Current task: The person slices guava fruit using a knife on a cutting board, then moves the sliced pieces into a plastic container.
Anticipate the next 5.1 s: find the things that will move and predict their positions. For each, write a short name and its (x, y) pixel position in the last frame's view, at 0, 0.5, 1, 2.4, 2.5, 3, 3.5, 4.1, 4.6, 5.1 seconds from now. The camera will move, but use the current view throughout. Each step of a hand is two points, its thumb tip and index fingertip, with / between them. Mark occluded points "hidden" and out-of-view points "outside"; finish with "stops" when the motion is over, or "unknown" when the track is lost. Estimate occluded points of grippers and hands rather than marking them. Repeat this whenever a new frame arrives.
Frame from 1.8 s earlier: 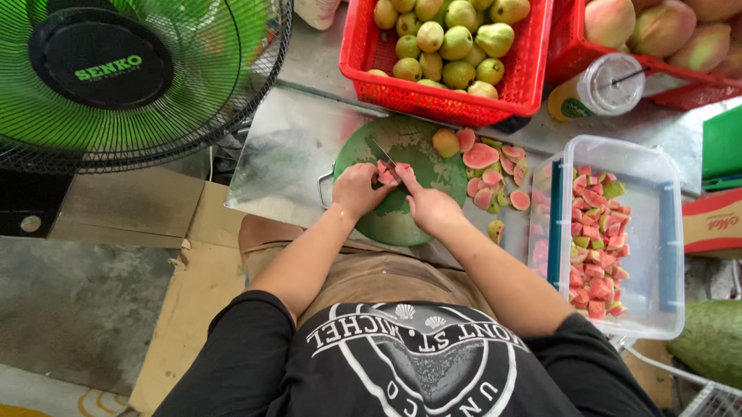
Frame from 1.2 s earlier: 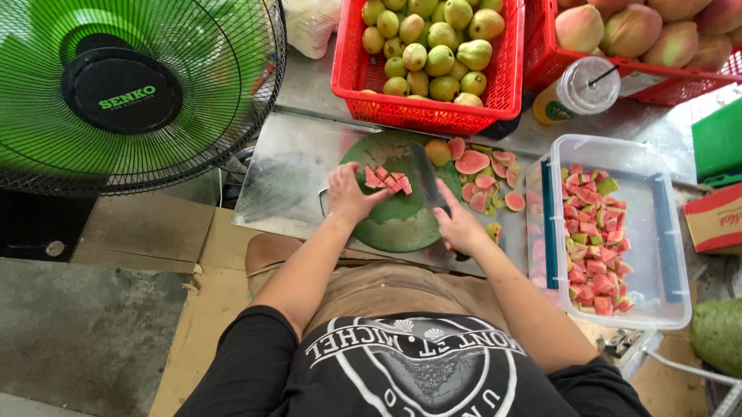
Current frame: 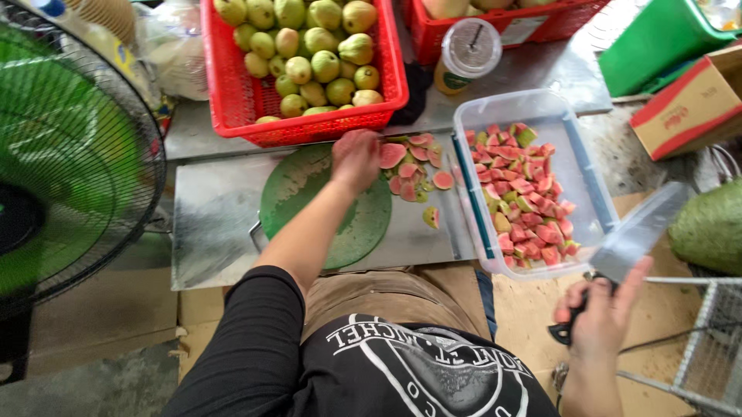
kitchen knife: (632, 237) (352, 218) (336, 217) (362, 209) (364, 217) (339, 223) (330, 230) (320, 231) (325, 225) (351, 251)
yellow-green guava half: (353, 162) (333, 211) (340, 212) (343, 211) (338, 213) (338, 217) (338, 218) (337, 217) (335, 221) (348, 213)
left hand: (376, 147)/(376, 142) (330, 237)/(315, 199) (325, 236)/(312, 219) (327, 236)/(336, 212) (332, 237)/(324, 213) (312, 240)/(312, 216) (320, 241)/(311, 226) (313, 243)/(297, 229) (315, 244)/(301, 237) (338, 221)/(333, 211)
right hand: (602, 280)/(650, 258) (378, 253)/(367, 217) (362, 251)/(346, 218) (382, 246)/(379, 207) (383, 250)/(378, 213) (367, 252)/(352, 220) (364, 256)/(341, 224) (359, 260)/(336, 227) (357, 258)/(335, 226) (358, 262)/(350, 235)

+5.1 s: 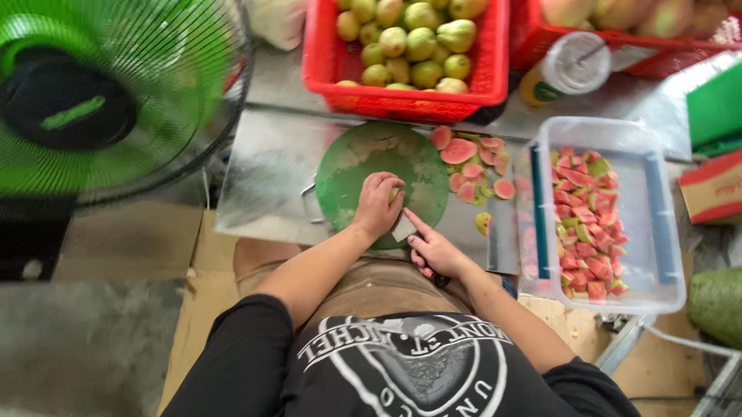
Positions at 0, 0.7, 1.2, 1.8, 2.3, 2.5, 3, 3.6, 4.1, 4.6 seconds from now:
kitchen knife: (405, 227) (666, 264) (576, 225) (556, 237) (414, 185) (399, 196) (395, 190) (409, 188) (394, 186) (382, 185)
pale green guava: (456, 35) (456, 35) (456, 35) (466, 25) (372, 174) (369, 189) (372, 186) (364, 180) (364, 179) (357, 174)
left hand: (402, 194)/(400, 182) (543, 131)/(553, 106) (400, 60)/(397, 25) (479, 33)/(463, 9) (379, 188)/(374, 163) (374, 201)/(373, 175) (375, 203)/(374, 177) (375, 193)/(362, 166) (373, 188)/(355, 167) (366, 182)/(349, 161)
right hand: (411, 239)/(405, 212) (633, 304)/(681, 284) (558, 277)/(593, 241) (545, 285)/(578, 258) (433, 222)/(430, 184) (421, 227)/(413, 190) (403, 216)/(398, 181) (422, 219)/(420, 182) (413, 221)/(407, 183) (399, 222)/(394, 185)

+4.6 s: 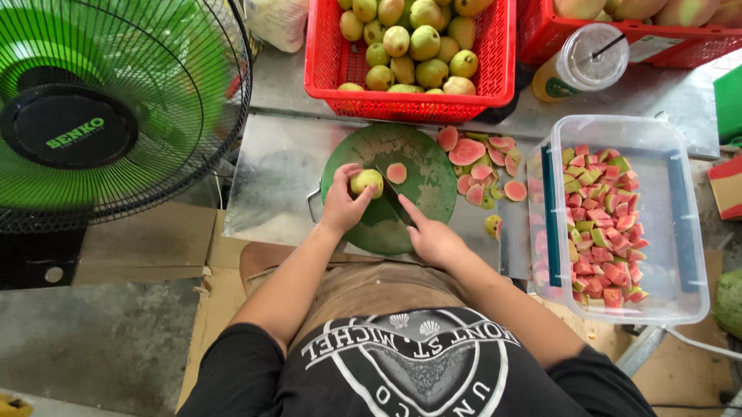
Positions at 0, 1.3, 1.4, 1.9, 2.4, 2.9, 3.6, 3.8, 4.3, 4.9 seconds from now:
kitchen knife: (393, 195) (417, 189) (422, 193) (400, 205) (410, 199) (427, 195) (431, 193) (448, 175) (430, 192) (384, 182)
pale green guava: (368, 183) (381, 194) (376, 189) (379, 195) (367, 196) (381, 185) (373, 185) (372, 184) (363, 180) (370, 186)
left hand: (376, 192)/(359, 170) (391, 213)/(375, 175) (391, 209)/(375, 174) (393, 209)/(360, 192) (369, 214)/(375, 182) (376, 175)/(382, 175) (378, 188)/(360, 175) (379, 189)/(360, 176) (370, 180)/(358, 175) (376, 188)/(357, 179)
right hand: (410, 232)/(405, 195) (433, 230)/(430, 191) (434, 232)/(435, 193) (426, 253)/(412, 217) (435, 235)/(427, 197) (438, 239)/(437, 203) (447, 222)/(448, 186) (461, 223)/(453, 192) (440, 233)/(440, 199) (406, 227)/(397, 192)

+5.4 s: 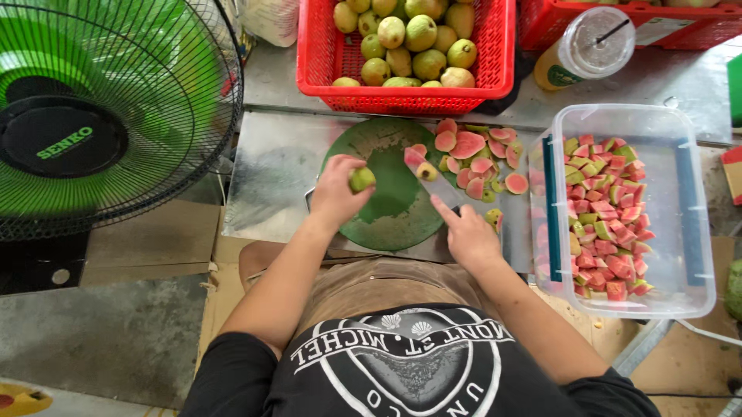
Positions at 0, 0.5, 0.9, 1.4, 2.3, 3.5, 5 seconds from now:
kitchen knife: (427, 189) (501, 187) (525, 187) (416, 184) (371, 181) (363, 183) (371, 185)
pale green guava: (361, 180) (383, 171) (383, 171) (373, 180) (364, 177) (362, 174) (368, 188)
left hand: (370, 188)/(359, 163) (479, 176)/(469, 142) (495, 154)/(475, 117) (373, 202)/(347, 163) (366, 190)/(351, 184) (359, 191)/(352, 186) (358, 201)/(347, 191)
right hand: (453, 232)/(432, 200) (510, 235)/(492, 204) (516, 224)/(521, 194) (435, 225)/(437, 199) (394, 217)/(378, 182) (391, 224)/(376, 190) (401, 215)/(379, 184)

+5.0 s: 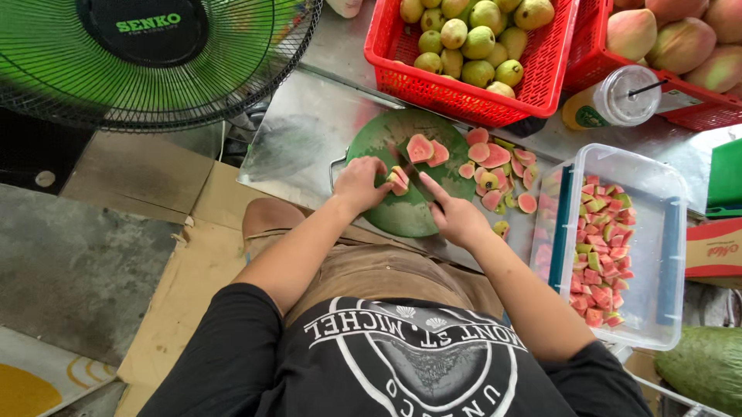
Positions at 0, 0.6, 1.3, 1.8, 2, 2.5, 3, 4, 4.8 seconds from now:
kitchen knife: (412, 174) (435, 200) (446, 201) (457, 226) (531, 232) (608, 271) (414, 183) (392, 179) (426, 188)
pale green guava: (398, 180) (412, 197) (413, 194) (444, 186) (514, 176) (493, 185) stops
pink guava slab: (420, 147) (420, 147) (420, 147) (420, 147) (420, 147) (407, 169) (395, 171) (394, 169) (407, 179)
left hand: (389, 187)/(380, 175) (419, 211)/(408, 188) (409, 209)/(405, 181) (448, 203)/(451, 172) (470, 165)/(464, 125) (412, 175)/(414, 155) (395, 190)/(380, 161) (390, 188)/(374, 173) (403, 194)/(401, 162)
right hand: (432, 210)/(420, 175) (450, 239)/(450, 198) (457, 237)/(463, 200) (461, 241)/(460, 211) (540, 253)/(537, 220) (595, 331)/(611, 290) (434, 218)/(425, 184) (416, 218)/(404, 183) (434, 223)/(435, 188)

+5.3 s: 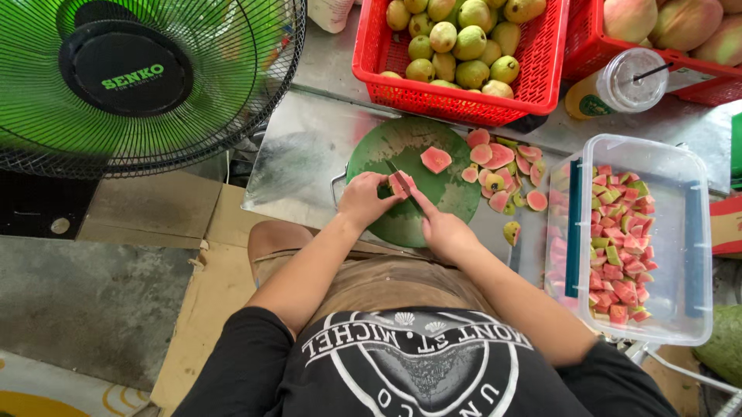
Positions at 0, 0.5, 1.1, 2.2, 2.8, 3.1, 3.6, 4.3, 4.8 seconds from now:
kitchen knife: (405, 185) (441, 198) (468, 220) (439, 193) (407, 178) (405, 180) (400, 173) (419, 191) (402, 185)
pink guava slab: (401, 184) (406, 183) (470, 175) hidden hidden hidden hidden hidden hidden
pink guava slab with green skin: (436, 160) (436, 160) hidden (398, 172) (396, 172) (395, 177) (397, 175) (402, 184) (401, 184)
left hand: (401, 196)/(385, 179) (403, 206)/(392, 161) (465, 198)/(473, 155) (398, 192)/(384, 156) (394, 187)/(387, 169) (392, 195)/(377, 173) (392, 191)/(381, 175) (404, 204)/(385, 165) (398, 200)/(384, 181)
right hand: (425, 224)/(414, 185) (457, 228)/(454, 196) (477, 232)/(479, 203) (452, 228)/(453, 192) (424, 216)/(417, 180) (426, 218)/(419, 180) (423, 217)/(416, 180) (439, 229)/(433, 190) (424, 225)/(414, 190)

